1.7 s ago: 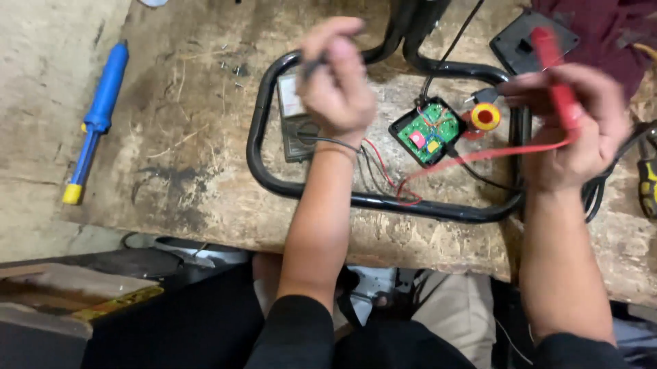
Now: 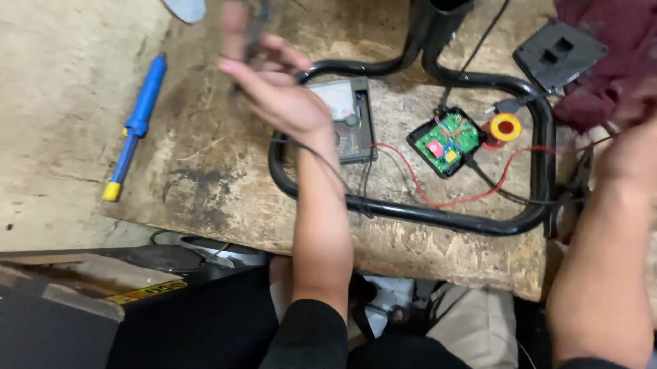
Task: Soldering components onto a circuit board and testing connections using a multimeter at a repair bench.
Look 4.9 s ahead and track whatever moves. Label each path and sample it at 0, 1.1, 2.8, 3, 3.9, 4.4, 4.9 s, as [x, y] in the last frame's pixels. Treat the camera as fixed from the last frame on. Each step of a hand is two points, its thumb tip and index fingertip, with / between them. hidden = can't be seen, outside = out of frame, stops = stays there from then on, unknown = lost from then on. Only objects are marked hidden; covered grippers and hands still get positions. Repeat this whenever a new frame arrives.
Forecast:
black multimeter probe: [254, 43] [518, 129] [517, 82] [515, 82] [486, 129] [504, 144] [430, 120]
red multimeter probe: hidden [565, 114] [546, 123] [544, 122] [531, 137] [531, 154] [639, 109]
left hand: [221, 69]/[229, 16] [543, 134]/[546, 98] [341, 134]/[321, 137] [341, 135]/[325, 136] [338, 133]/[326, 144] [518, 153]/[538, 115] [451, 122]/[446, 111]
right hand: [656, 93]/[636, 96] [563, 112]/[548, 109] [557, 82]/[554, 98] [544, 93]/[549, 100] [540, 98]/[545, 112] [534, 103]/[532, 119] outside

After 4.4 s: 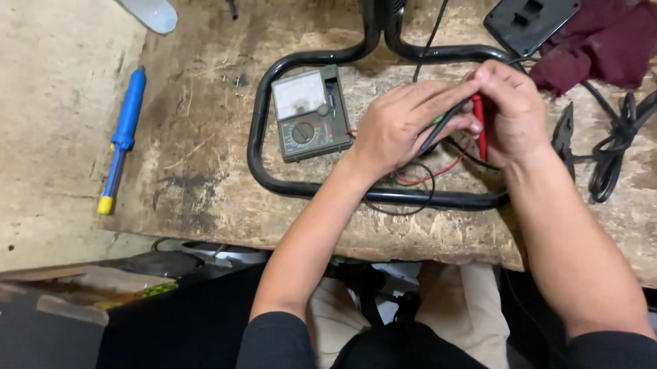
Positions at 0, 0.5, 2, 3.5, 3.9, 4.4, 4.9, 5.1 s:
black multimeter probe: [448, 118] [382, 104] [397, 105] [417, 81] [420, 87] [417, 85] [414, 81] [413, 80]
red multimeter probe: [479, 125] [582, 65] [511, 86] [476, 103] [466, 108] [468, 106] [473, 102] [465, 104]
black case with green circuit board: [439, 121] [439, 121] [427, 119] [426, 128] stops
left hand: [468, 126]/[469, 85] [401, 103]/[397, 92] [413, 103]/[407, 97] [432, 76]/[427, 81] [432, 82]/[428, 86] [427, 82]/[424, 82] [426, 76]/[428, 78] [427, 75]/[428, 75]
right hand: [474, 73]/[475, 90] [619, 13]/[600, 38] [491, 81]/[489, 72] [456, 98]/[455, 90] [445, 107]/[445, 97] [448, 106]/[445, 99] [453, 97]/[451, 90] [446, 103]/[444, 92]

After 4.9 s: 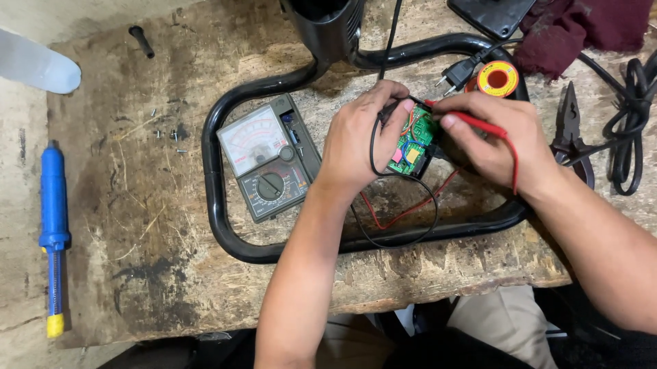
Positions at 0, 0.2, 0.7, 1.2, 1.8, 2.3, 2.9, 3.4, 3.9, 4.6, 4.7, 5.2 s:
black multimeter probe: [391, 109] [390, 108] [393, 109] [391, 110] [397, 111] [397, 112] [396, 111] [401, 137] [401, 123] [404, 130] stops
red multimeter probe: [470, 120] [460, 124] [459, 125] [459, 114] [476, 122] [480, 117] [468, 114] [461, 138] [469, 104] [491, 106] [491, 106] [500, 99]
black case with green circuit board: [409, 138] [409, 139] [408, 142] [409, 140] [412, 138] [416, 135] [415, 135] [417, 137] [414, 131] [433, 119] [432, 120] [430, 128]
left hand: [407, 103]/[406, 99] [407, 101]/[406, 95] [410, 103]/[410, 98] [404, 107]/[403, 99] [411, 111]/[409, 103] [414, 111]/[412, 102] [411, 110]/[409, 104] [415, 121]/[420, 106] [402, 108]/[403, 92] [428, 100]/[423, 95] [422, 101]/[420, 96] [417, 102]/[416, 99]
right hand: [444, 118]/[439, 108] [436, 127]/[430, 112] [436, 126]/[429, 115] [436, 118]/[429, 106] [459, 116]/[451, 115] [459, 109]/[453, 109] [447, 112]/[442, 107] [442, 143]/[433, 126] [443, 117]/[437, 96] [451, 121]/[466, 103] [450, 124]/[466, 105] [452, 121]/[472, 98]

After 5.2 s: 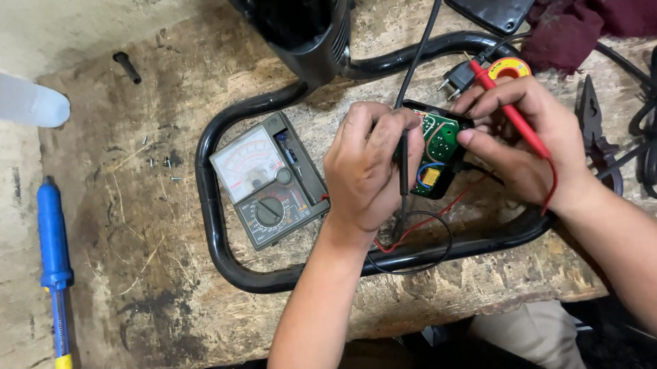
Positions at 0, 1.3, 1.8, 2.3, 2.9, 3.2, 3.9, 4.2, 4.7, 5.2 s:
black multimeter probe: [403, 162] [395, 173] [368, 162] [354, 138] [354, 139] [371, 144] [380, 143] stops
red multimeter probe: [509, 110] [506, 108] [499, 110] [505, 112] [514, 119] [508, 128] [491, 131] [494, 128] [500, 130] [493, 137]
black case with green circuit board: [433, 149] [429, 150] [426, 154] [426, 151] [430, 158] [440, 163] [438, 166] stops
left hand: [417, 126]/[415, 123] [414, 126]/[409, 126] [405, 121]/[383, 121] [388, 102]/[381, 107] [393, 104]/[391, 107] [409, 109]/[404, 110] [421, 112]/[412, 112] stops
right hand: [457, 136]/[477, 111] [460, 132]/[477, 109] [462, 130]/[467, 106] [466, 129]/[472, 107] [468, 139]/[476, 114] [460, 140]/[471, 124] [465, 132]/[466, 124] [470, 129]/[468, 122] [475, 130]/[467, 119] [462, 138]/[461, 127]

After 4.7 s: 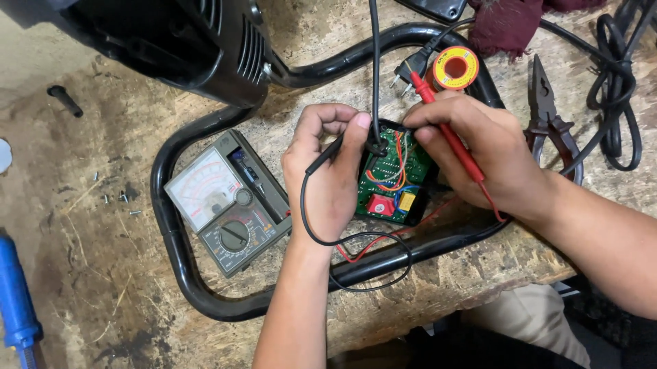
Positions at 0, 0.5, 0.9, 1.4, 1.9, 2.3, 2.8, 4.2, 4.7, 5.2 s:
black multimeter probe: [326, 154] [329, 155] [324, 153] [320, 151] [322, 151] [325, 151] [319, 151] [357, 161] [360, 161] [365, 154]
red multimeter probe: [447, 127] [440, 136] [442, 131] [519, 153] [487, 159] [494, 146] [515, 150] [448, 144] [449, 147] [458, 140]
left hand: [363, 118]/[354, 119] [366, 121]/[358, 121] [364, 122]/[359, 124] [360, 119]/[355, 120] [361, 119]/[357, 120] [366, 120]/[360, 123] [356, 121]/[351, 123] [380, 156]/[370, 148] [378, 153]/[371, 145] [376, 155]/[367, 133]
right hand: [422, 130]/[413, 120] [410, 140]/[407, 129] [412, 137]/[407, 124] [453, 137]/[454, 128] [431, 145]/[426, 145] [429, 137]/[426, 134] [464, 137]/[440, 126] [418, 142]/[420, 143] [416, 145]/[419, 144] [417, 139]/[419, 137]

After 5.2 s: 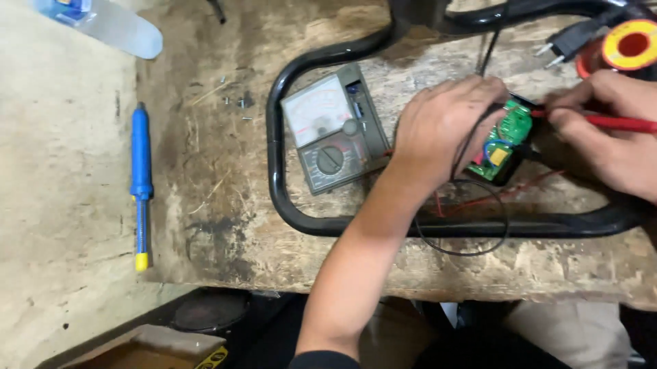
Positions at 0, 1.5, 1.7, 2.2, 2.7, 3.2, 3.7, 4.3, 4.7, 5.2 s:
black multimeter probe: [491, 111] [474, 97] [475, 99] [473, 95] [473, 100] [472, 101] [472, 100] [472, 100] [473, 101] [475, 95]
red multimeter probe: [601, 121] [591, 121] [593, 122] [593, 122] [592, 119] [590, 117] [591, 118] [592, 118] [591, 120] outside
left hand: [504, 113]/[500, 91] [495, 100]/[494, 89] [494, 101]/[494, 89] [494, 100]/[495, 89] [492, 104]/[493, 92] [491, 106]/[494, 91] [493, 104]/[495, 91] [495, 105]/[496, 93] [493, 107]/[493, 94] [503, 98]/[499, 87]
right hand: [550, 111]/[553, 110] [560, 116]/[559, 110] [558, 116]/[559, 112] [560, 115]/[559, 113] [561, 115]/[559, 112] [557, 114]/[554, 111] [557, 115]/[558, 114] [558, 115]/[557, 111] [557, 117]/[556, 113] [606, 84]/[589, 90]

